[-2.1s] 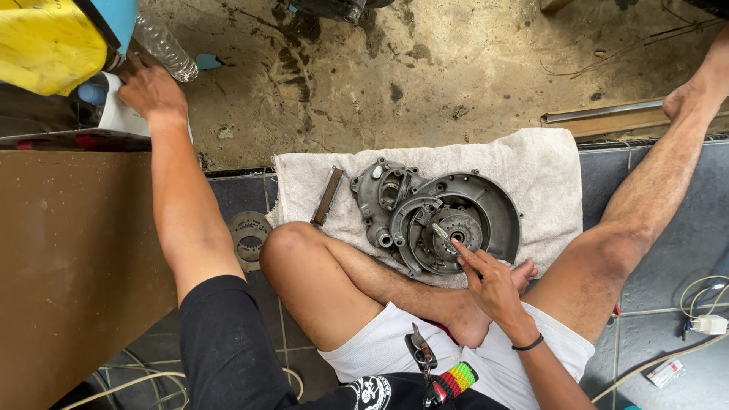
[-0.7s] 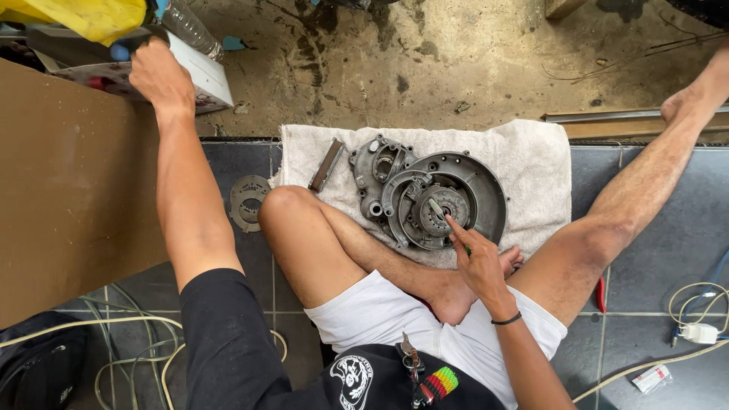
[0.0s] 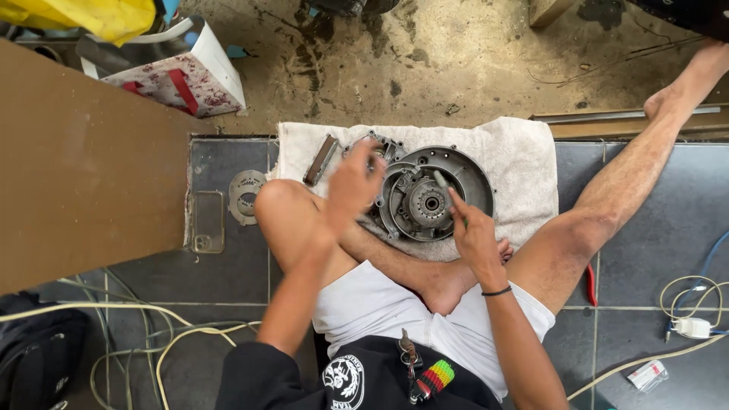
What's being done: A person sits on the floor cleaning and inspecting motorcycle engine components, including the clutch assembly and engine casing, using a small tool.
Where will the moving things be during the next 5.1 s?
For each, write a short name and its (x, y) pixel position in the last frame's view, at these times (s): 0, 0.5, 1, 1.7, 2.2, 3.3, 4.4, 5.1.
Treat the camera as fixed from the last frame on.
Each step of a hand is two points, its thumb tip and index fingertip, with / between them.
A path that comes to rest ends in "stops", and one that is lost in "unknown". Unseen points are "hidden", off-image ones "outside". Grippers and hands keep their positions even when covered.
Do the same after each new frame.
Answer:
green-handled toothbrush: (450, 195) (447, 192) (429, 202) (443, 191) (440, 189) (432, 191) (430, 190) (420, 188)
round perforated metal clutch hub: (431, 204) (431, 204) (426, 198) (421, 192) (420, 188) (417, 188) (414, 189) (407, 190)
left hand: (379, 162)/(378, 144) (412, 201)/(403, 188) (408, 195)/(405, 187) (409, 196)/(409, 183) (406, 197)/(400, 179) (405, 196)/(405, 178) (404, 195)/(402, 178) (398, 196)/(396, 176)
right hand: (453, 210)/(449, 188) (449, 206)/(443, 185) (437, 216)/(426, 196) (448, 204)/(440, 182) (444, 204)/(439, 183) (438, 202)/(429, 182) (436, 203)/(429, 184) (427, 203)/(420, 190)

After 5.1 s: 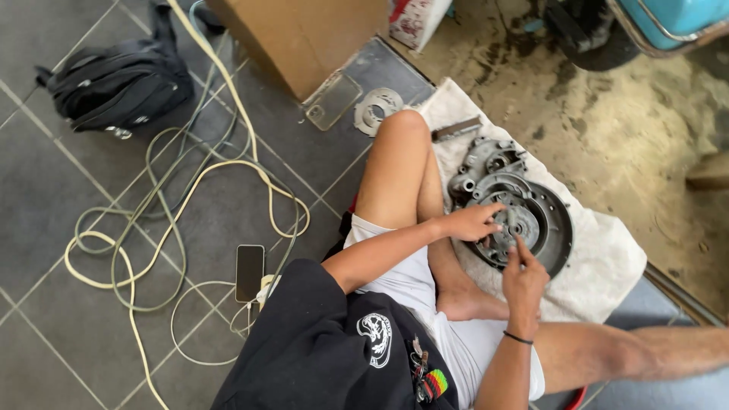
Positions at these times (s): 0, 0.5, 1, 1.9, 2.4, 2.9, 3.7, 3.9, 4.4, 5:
green-handled toothbrush: (517, 236) (502, 228) (449, 213) (397, 207) (377, 218) (375, 221) (387, 212) (380, 233) (400, 237) (426, 213)
round perforated metal clutch hub: (516, 227) (508, 218) (438, 193) (353, 238) (351, 246) (350, 250) (348, 244) (345, 241) (340, 241) (336, 234)
left hand: (499, 225)/(504, 211) (489, 219)/(494, 201) (417, 208)/(420, 174) (336, 266)/(331, 226) (336, 275)/(328, 231) (335, 278)/(327, 234) (331, 274)/(323, 231) (328, 272)/(320, 228) (322, 270)/(317, 228) (319, 263)/(311, 221)
right hand: (512, 251)/(515, 237) (504, 242)/(505, 230) (458, 226)/(446, 204) (425, 220)/(396, 200) (407, 233)/(374, 216) (402, 236)/(372, 222) (412, 227)/(389, 211) (406, 244)/(377, 232) (428, 243)/(395, 229) (448, 223)/(426, 205)

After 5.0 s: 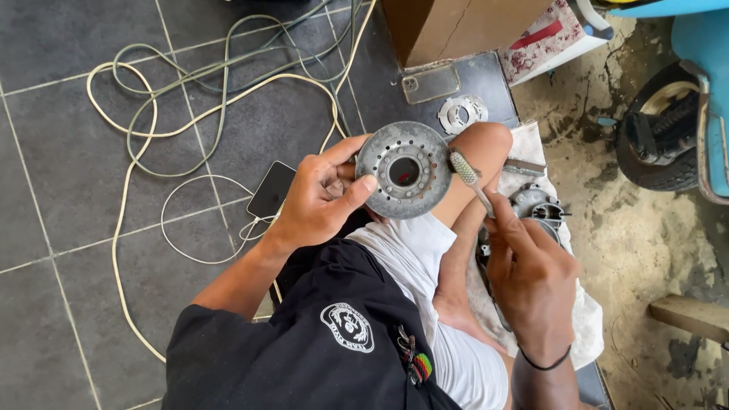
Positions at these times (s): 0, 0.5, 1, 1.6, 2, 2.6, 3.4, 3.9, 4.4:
green-handled toothbrush: (485, 202) (477, 206) (474, 205) (437, 232) (475, 209) (437, 235) (459, 220) (455, 227) (450, 225)
round perforated metal clutch hub: (403, 170) (410, 174) (407, 174) (410, 174) (409, 172) (410, 174) (421, 167) stops
left hand: (371, 187)/(385, 145) (377, 191)/(391, 146) (375, 191)/(390, 146) (378, 188)/(395, 143) (376, 189)/(393, 143) (378, 189)/(395, 144) (388, 183)/(406, 139) stops
right hand: (497, 222)/(494, 193) (488, 226)/(487, 201) (487, 225)/(483, 199) (449, 257)/(439, 225) (487, 229)/(484, 213) (445, 257)/(441, 230) (471, 242)/(464, 217) (472, 248)/(461, 225) (468, 246)/(455, 223)

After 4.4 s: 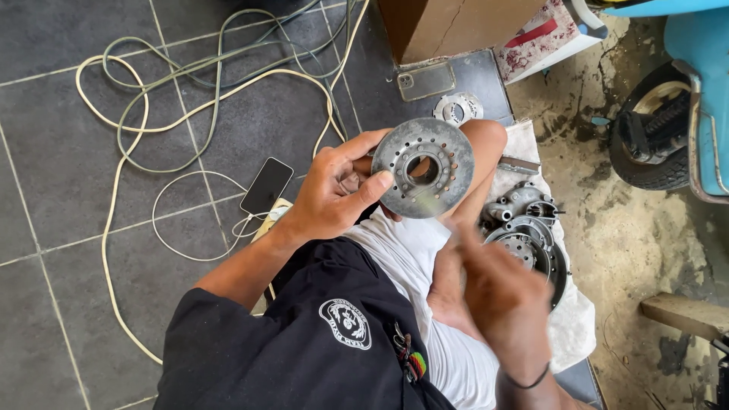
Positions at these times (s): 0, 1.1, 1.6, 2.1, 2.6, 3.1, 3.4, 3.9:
green-handled toothbrush: (451, 228) (488, 205) (488, 211) (497, 220) (501, 225) (492, 227) stops
round perforated metal clutch hub: (423, 169) (423, 167) (425, 171) (426, 176) (432, 177) stops
left hand: (389, 183)/(407, 138) (389, 180)/(408, 137) (393, 182)/(411, 139) (393, 187)/(412, 146) (397, 190)/(420, 146) stops
right hand: (469, 248)/(456, 225) (499, 230)/(498, 203) (496, 234)/(495, 204) (505, 246)/(504, 213) (506, 245)/(508, 214) (495, 248)/(498, 219) (494, 248)/(489, 220) (494, 243)/(498, 218)

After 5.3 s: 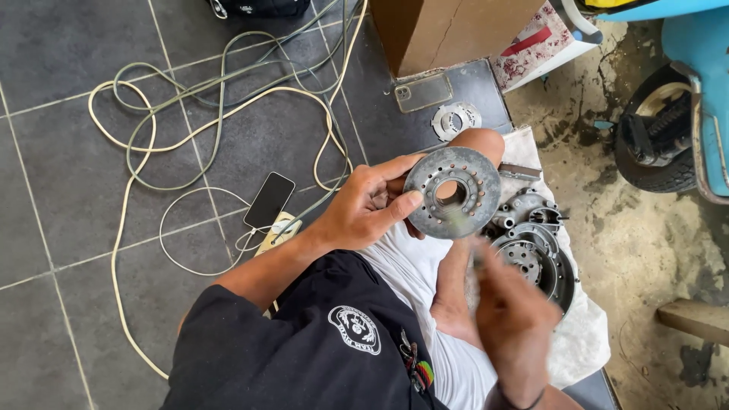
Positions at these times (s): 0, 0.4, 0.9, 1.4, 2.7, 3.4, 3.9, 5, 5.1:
green-handled toothbrush: (475, 247) (462, 252) (454, 260) (469, 264) (506, 262) (518, 276) (483, 285) (490, 291) (513, 288)
round perforated metal clutch hub: (451, 192) (451, 197) (452, 200) (459, 204) (463, 215) (475, 234) (479, 236) (490, 248) (495, 250)
left hand: (418, 202)/(440, 162) (418, 207)/(441, 166) (418, 209)/(440, 177) (428, 212)/(450, 172) (431, 224)/(455, 184) (443, 239)/(466, 205) (447, 238)/(471, 212) (456, 245)/(480, 223) (459, 250)/(487, 223)
right hand: (482, 269)/(479, 243) (469, 274)/(466, 251) (461, 283)/(460, 252) (477, 286)/(476, 260) (513, 284)/(514, 256) (518, 294)/(518, 270) (490, 307)/(485, 280) (492, 308)/(496, 290) (511, 305)/(519, 287)

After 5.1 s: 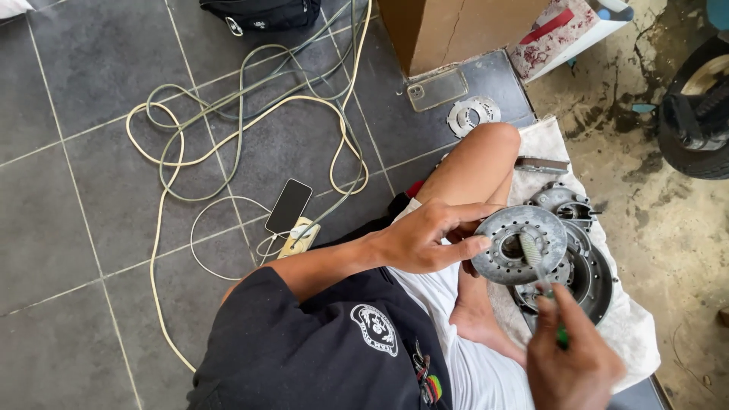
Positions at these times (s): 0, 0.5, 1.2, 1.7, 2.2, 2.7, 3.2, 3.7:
green-handled toothbrush: (544, 285) (517, 299) (552, 305) (556, 325) (612, 323) (566, 301) (558, 301) (554, 314)
round perforated metal clutch hub: (518, 245) (523, 256) (537, 262) (567, 295) (562, 295) (529, 281) (522, 280) (519, 291)
left hand: (479, 246)/(509, 217) (487, 252)/(513, 228) (507, 260)/(532, 241) (546, 284)/(575, 270) (552, 286)/(575, 281) (520, 271)/(538, 266) (513, 269)/(529, 266) (509, 276)/(526, 271)
right hand: (544, 303)/(551, 284) (516, 320)/(523, 302) (557, 329)/(567, 308) (558, 344)/(565, 329) (587, 316)/(582, 311) (544, 299)/(545, 295) (537, 298)/(537, 294) (533, 309)/(534, 307)

